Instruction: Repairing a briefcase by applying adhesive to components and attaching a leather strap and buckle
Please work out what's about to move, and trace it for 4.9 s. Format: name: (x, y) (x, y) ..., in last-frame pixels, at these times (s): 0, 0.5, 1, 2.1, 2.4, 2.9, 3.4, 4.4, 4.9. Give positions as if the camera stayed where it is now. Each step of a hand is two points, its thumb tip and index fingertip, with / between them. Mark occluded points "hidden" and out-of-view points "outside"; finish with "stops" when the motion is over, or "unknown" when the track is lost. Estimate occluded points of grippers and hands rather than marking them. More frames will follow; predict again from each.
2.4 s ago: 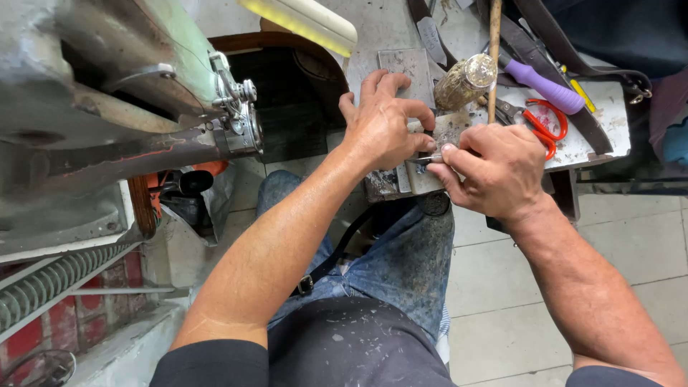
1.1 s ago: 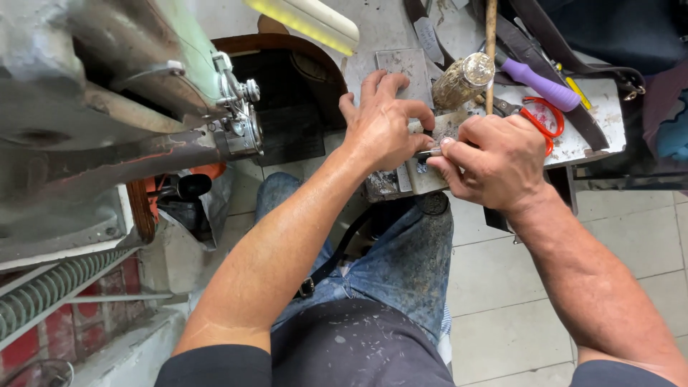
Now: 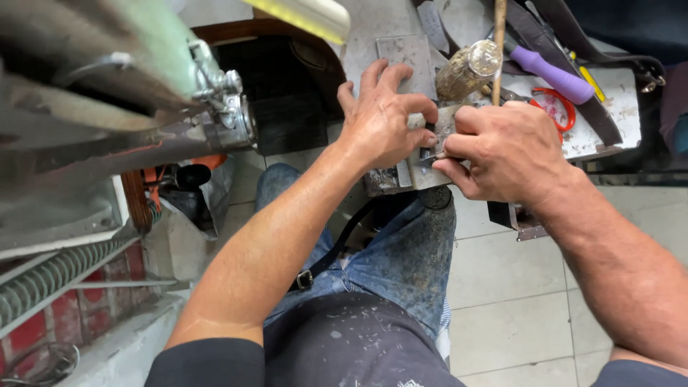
wooden-handled skiving knife: (439, 158) (466, 156) (447, 157) (437, 157) (443, 159) (460, 140) (444, 136) (437, 139) (438, 140)
small black leather strip: (428, 131) (427, 137) (426, 133) (427, 129) (427, 131) (434, 124) (434, 117) stops
left hand: (429, 140)/(426, 123) (429, 142)/(424, 125) (427, 142)/(422, 124) (424, 149)/(427, 118) (426, 153)/(428, 121) (424, 155)/(433, 117) (423, 157)/(436, 113) stops
right hand: (440, 157)/(464, 153) (468, 151)/(489, 146) (445, 159)/(464, 153) (437, 154)/(466, 155) (444, 159)/(471, 159) (461, 137)/(478, 135) (446, 142)/(455, 136) (449, 144)/(457, 139) (452, 144)/(460, 143)

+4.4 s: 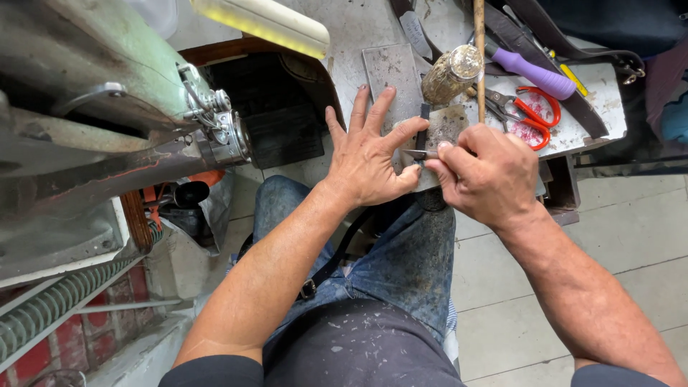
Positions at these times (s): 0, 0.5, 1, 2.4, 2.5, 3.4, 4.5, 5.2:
wooden-handled skiving knife: (426, 155) (427, 156) (427, 156) (426, 155) (431, 149) (428, 155) (438, 160) (438, 163)
left hand: (413, 174)/(424, 126) (414, 173)/(424, 126) (413, 175)/(425, 127) (412, 176)/(423, 127) (412, 176)/(424, 128) (426, 142)/(416, 132) stops

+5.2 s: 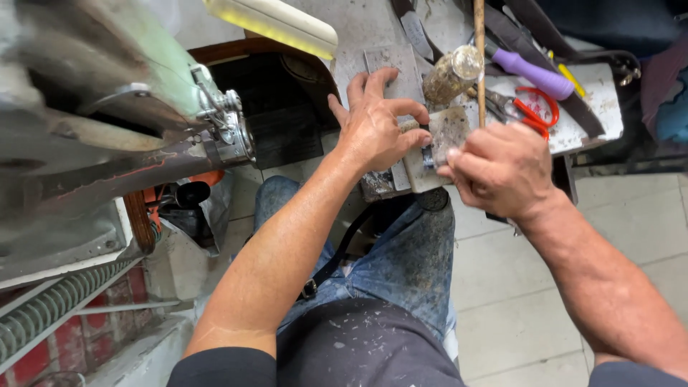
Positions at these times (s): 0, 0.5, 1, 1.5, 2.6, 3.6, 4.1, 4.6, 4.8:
wooden-handled skiving knife: (441, 161) (440, 161) (440, 161) (435, 162) (458, 160) (434, 160) (493, 65) (514, 82) (525, 91)
small black leather strip: (426, 135) (424, 135) (425, 137) (423, 138) (422, 141) (423, 136) (408, 121) (411, 112) (399, 96)
long wooden glue brush: (479, 46) (479, 46) (479, 46) (479, 46) (479, 46) (479, 46) (479, 46) (479, 46) (507, 87)
left hand: (427, 139)/(419, 126) (426, 139)/(419, 126) (427, 140)/(419, 128) (424, 142)/(419, 128) (424, 146)/(419, 132) (425, 150)/(419, 130) (408, 134)/(412, 123) (401, 123)/(417, 107) (387, 104)/(398, 95)
right hand: (439, 154)/(456, 158) (437, 153)/(459, 161) (440, 157)/(456, 162) (437, 158)/(457, 164) (464, 157)/(460, 151) (439, 147)/(447, 156) (494, 66)/(506, 60) (472, 79)/(471, 56) (492, 94)/(470, 97)

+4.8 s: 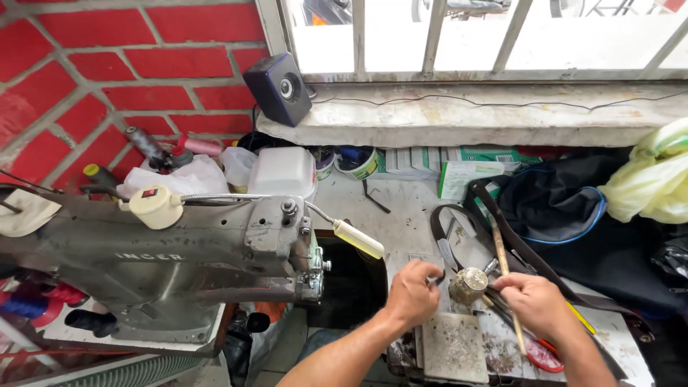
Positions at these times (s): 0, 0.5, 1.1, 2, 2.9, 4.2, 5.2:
wooden-handled skiving knife: (522, 296) (529, 312) stops
small black leather strip: (440, 278) hidden hidden hidden hidden (431, 278) (413, 324)
long wooden glue brush: (507, 285) (615, 282) (485, 279) (494, 284) (499, 284) (562, 333) (530, 244)
left hand: (431, 282)/(439, 278) (461, 301)/(466, 254) (465, 301)/(453, 246) (462, 300)/(453, 258) (463, 300)/(453, 262) (420, 289)/(425, 282) (408, 341)/(407, 335)
right hand: (509, 292)/(495, 292) (618, 292)/(637, 284) (461, 285)/(473, 274) (465, 296)/(469, 281) (467, 286)/(471, 277) (546, 338)/(549, 335) (488, 271)/(488, 263)

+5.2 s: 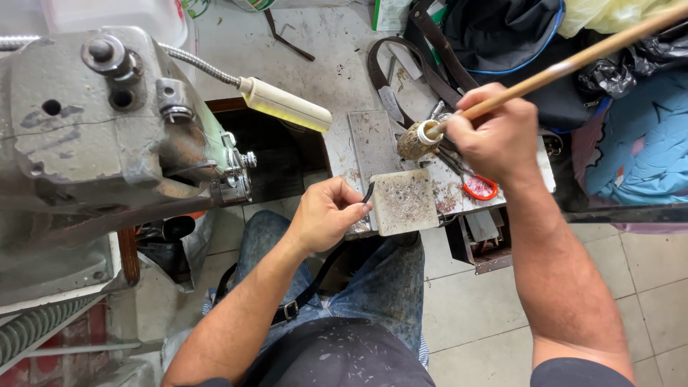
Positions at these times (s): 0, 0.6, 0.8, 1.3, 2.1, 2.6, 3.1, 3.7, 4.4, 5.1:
small black leather strip: (368, 193) (369, 204) (369, 207) (363, 216) (366, 216) (373, 231) (377, 237) (379, 237) (382, 237) (384, 240)
long wooden glue brush: (554, 73) (563, 97) (496, 73) (559, 122) (513, 244) (494, 257) (497, 258) (499, 256) stops
left hand: (364, 212)/(362, 205) (361, 223)/(360, 213) (360, 224)/(360, 213) (359, 225)/(362, 215) (360, 222)/(366, 216) (367, 233)/(373, 222) (366, 236)/(368, 226) (369, 237)/(370, 225) (370, 240)/(371, 223) (372, 242)/(379, 223)
right hand: (457, 118)/(459, 109) (493, 104)/(507, 102) (434, 123)/(440, 112) (523, 121)/(536, 111) (467, 241)/(477, 226) (437, 250)/(455, 244) (449, 253)/(462, 245) (448, 254)/(459, 244) (459, 255)/(471, 246) (453, 253)/(465, 243)

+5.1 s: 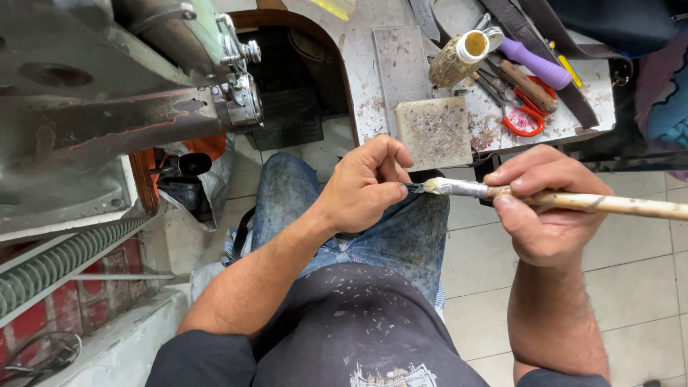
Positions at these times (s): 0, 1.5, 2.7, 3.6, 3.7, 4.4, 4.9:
small black leather strip: (413, 188) (410, 175) (407, 133) (400, 115) stops
long wooden glue brush: (561, 200) (560, 182) (455, 123) (551, 189) (550, 189) (553, 189) (549, 224)
left hand: (398, 190)/(407, 168) (394, 178)/(394, 159) (413, 156)/(380, 124) (400, 129)/(383, 99) stops
right hand: (497, 202)/(515, 190) (482, 194)/(491, 188) (421, 157)/(447, 157) (451, 155)/(469, 156) (446, 153)/(462, 155) (447, 150)/(458, 158) (449, 169)/(450, 183)

